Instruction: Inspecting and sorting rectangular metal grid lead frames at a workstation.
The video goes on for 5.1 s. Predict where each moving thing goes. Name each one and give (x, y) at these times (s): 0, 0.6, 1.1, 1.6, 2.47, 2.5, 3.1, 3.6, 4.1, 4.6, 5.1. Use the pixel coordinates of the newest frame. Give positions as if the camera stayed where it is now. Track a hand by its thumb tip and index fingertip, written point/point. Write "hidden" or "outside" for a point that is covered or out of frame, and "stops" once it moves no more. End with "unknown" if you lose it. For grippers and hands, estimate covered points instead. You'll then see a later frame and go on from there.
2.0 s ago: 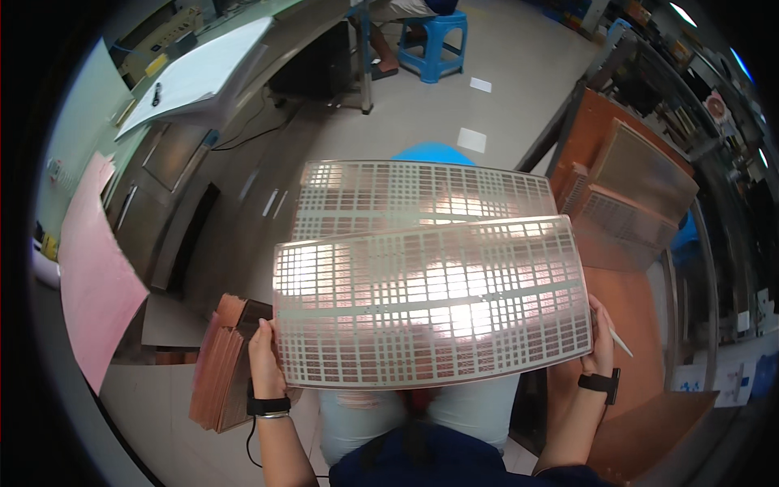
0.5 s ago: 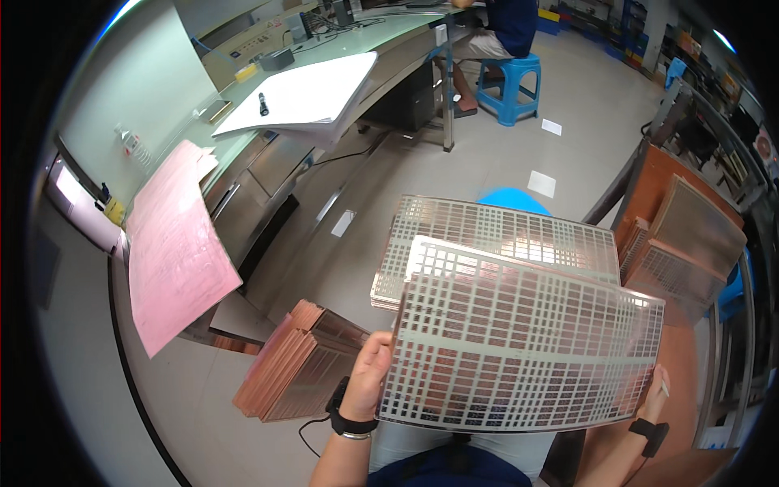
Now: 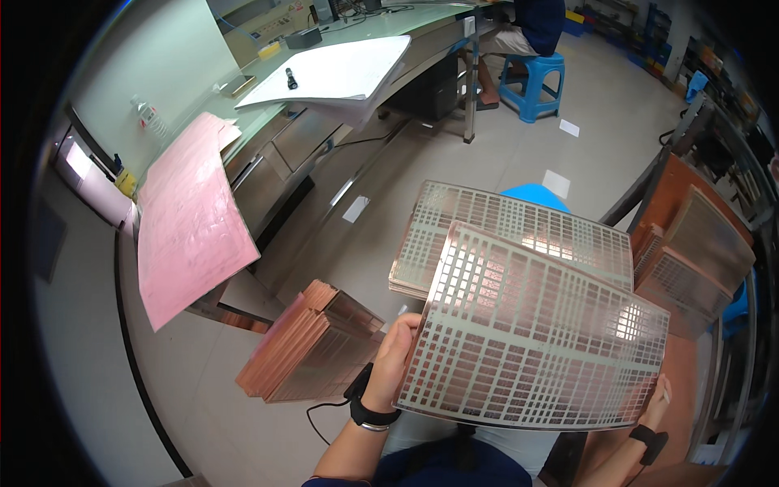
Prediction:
copper grid lead frame sheet: (539, 341) (540, 339) (551, 346) (571, 334) (570, 354) (570, 355) (573, 364) (562, 371) (594, 270) (594, 285) (597, 284)
white pen-like tool: (666, 396) (668, 396) (676, 403) (696, 404) hidden hidden hidden hidden (641, 390) (654, 373) (653, 374)
left hand: (400, 324)/(428, 324) (404, 317)/(433, 319) (418, 333)/(432, 323) (414, 337)/(425, 324) (433, 339)/(449, 314) (432, 338)/(448, 314) unknown
right hand: (664, 374)/(655, 380) (665, 375)/(657, 379) (676, 374)/(667, 373) (701, 376)/(702, 360) (678, 374)/(677, 357) (678, 374)/(676, 357) (678, 375)/(677, 357) (687, 379)/(686, 359) (635, 346)/(630, 329) (636, 338)/(630, 318) (638, 338)/(631, 318)

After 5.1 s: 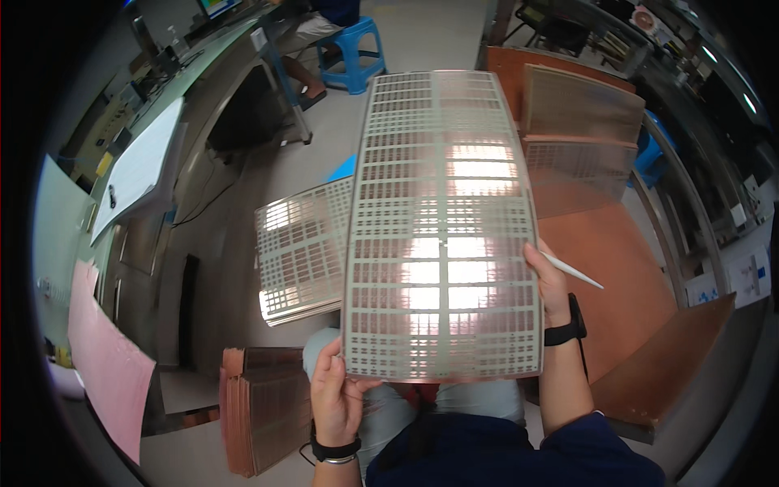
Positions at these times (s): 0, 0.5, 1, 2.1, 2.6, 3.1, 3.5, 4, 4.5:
copper grid lead frame sheet: (442, 219) (426, 216) (428, 269) (427, 279) (425, 283) (422, 335) (432, 305) (442, 302) (462, 285)
white pen-like tool: (571, 270) (569, 281) (641, 264) (627, 259) (619, 257) hidden hidden hidden hidden
left hand: (332, 360)/(348, 338) (374, 362)/(365, 328) (311, 363)/(317, 342) (262, 372)/(277, 357) (255, 372)/(274, 359) (245, 375)/(247, 367) (291, 365)/(299, 339) (291, 364)/(298, 343) (285, 368)/(286, 350)
right hand: (529, 244)/(511, 228) (530, 246)/(511, 226) (624, 218)/(616, 198) (603, 234)/(599, 207) (595, 227)/(581, 205) (623, 242)/(616, 218) (614, 250)/(600, 228) (612, 259)/(594, 236) (614, 259)/(593, 233)

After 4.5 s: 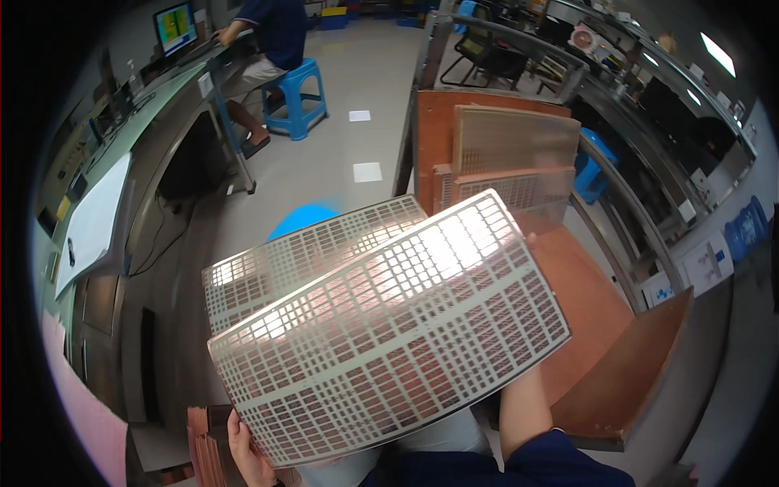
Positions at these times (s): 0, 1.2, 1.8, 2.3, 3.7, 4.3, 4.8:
copper grid lead frame sheet: (389, 338) (555, 249) (503, 213) stops
copper grid lead frame sheet: (310, 258) (310, 258) (310, 258) (327, 285) (309, 299) (347, 304) (338, 315)
white pen-like tool: hidden (599, 324) (535, 248) (479, 291) (526, 342) (492, 328) (476, 336)
left hand: (241, 423)/(240, 406) (289, 399)/(292, 385) (291, 394)/(295, 384) (287, 396)/(293, 385) (314, 400)/(297, 368) (272, 377)/(270, 347) (261, 379)/(262, 355)
right hand: (544, 293)/(519, 272) (585, 288)/(581, 276) (525, 224)/(528, 215) (451, 285)/(454, 256) (496, 319)/(461, 324) (436, 309)/(414, 299) (419, 321)/(399, 310)

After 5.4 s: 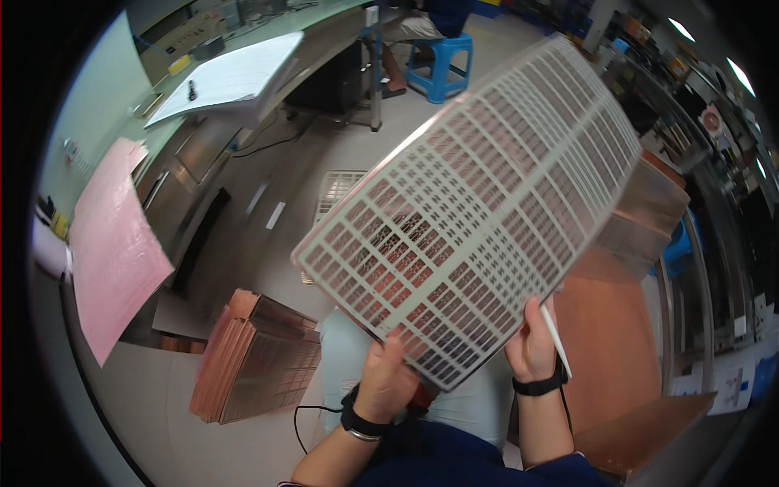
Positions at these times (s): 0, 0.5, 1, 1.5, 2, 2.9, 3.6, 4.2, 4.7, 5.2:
copper grid lead frame sheet: (489, 222) (464, 291) (437, 301) (452, 311) (461, 306) (456, 300) (465, 304) (462, 302) (454, 309) (438, 230)
white pen-like tool: (555, 338) (648, 358) (634, 343) (628, 339) (624, 343) (621, 354) (629, 340) (645, 344) (641, 353) (569, 345)
left hand: (365, 334)/(394, 300) (319, 316)/(333, 310) (284, 319)/(299, 316) (280, 320)/(293, 320) (280, 320)/(291, 321) (278, 319)/(287, 317) (293, 319)/(316, 308) (293, 317)/(293, 304) (281, 329)/(298, 306) (423, 330)/(425, 299)
right hand: (536, 295)/(532, 268) (642, 313)/(635, 296) (613, 306)/(599, 294) (603, 303)/(588, 299) (604, 306)/(590, 297) (603, 313)/(596, 305) (620, 313)/(609, 315) (650, 310)/(644, 298) (627, 313)/(622, 297) (544, 318)/(541, 296)

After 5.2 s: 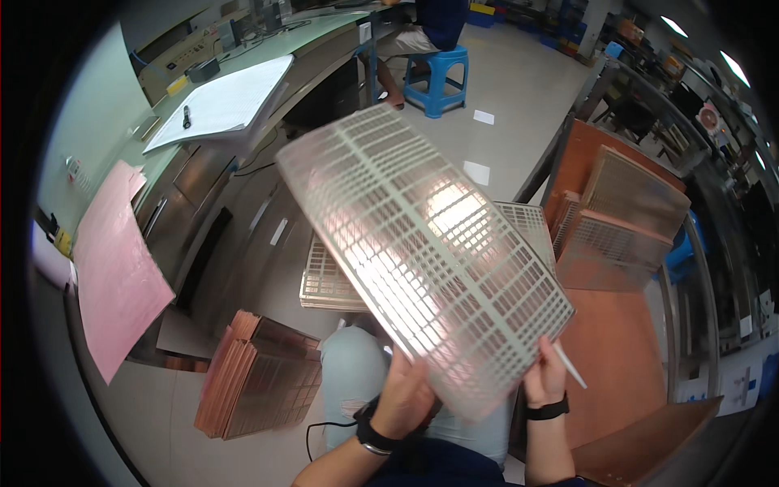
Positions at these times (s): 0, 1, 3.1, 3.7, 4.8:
copper grid lead frame sheet: (432, 256) (443, 282) (486, 259) (495, 286) (491, 300)
white pen-like tool: (568, 364) (571, 365) (610, 349) (638, 356) (624, 370)
left hand: (418, 357)/(421, 324) (382, 356)/(384, 324) (369, 338)/(379, 311) (368, 335)/(384, 316) (341, 339)/(361, 326)
right hand: (543, 338)/(540, 315) (539, 339)/(522, 331) (590, 302)/(578, 286) (624, 316)/(617, 303) (620, 324)/(612, 314)

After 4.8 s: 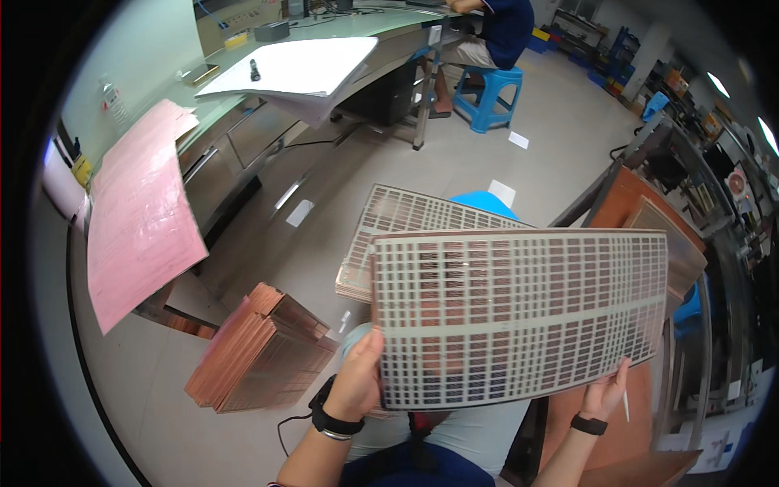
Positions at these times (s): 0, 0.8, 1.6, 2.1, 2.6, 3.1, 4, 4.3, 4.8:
copper grid lead frame sheet: (526, 319) (482, 342) (503, 343) (502, 338) (509, 378) (473, 336) (491, 302) stops
white pen-like tool: (626, 404) (645, 395) (642, 397) (638, 405) (636, 399) (634, 394) (591, 372) (588, 380) (584, 381)
left hand: (379, 334)/(399, 324) (298, 322)/(314, 325) (300, 321)/(309, 325) (293, 317)/(305, 320) (283, 315)/(288, 306) (304, 315)/(333, 296) (428, 331)/(434, 311) (418, 329)/(423, 306) (373, 310)/(399, 295)
right hand: (629, 362)/(624, 352) (631, 360)/(615, 353) (628, 361)/(615, 357) (624, 373)/(615, 367) (654, 370)/(650, 360) (617, 364)/(604, 353) (566, 345)/(549, 329) (561, 347)/(546, 330) (560, 346)/(542, 328)

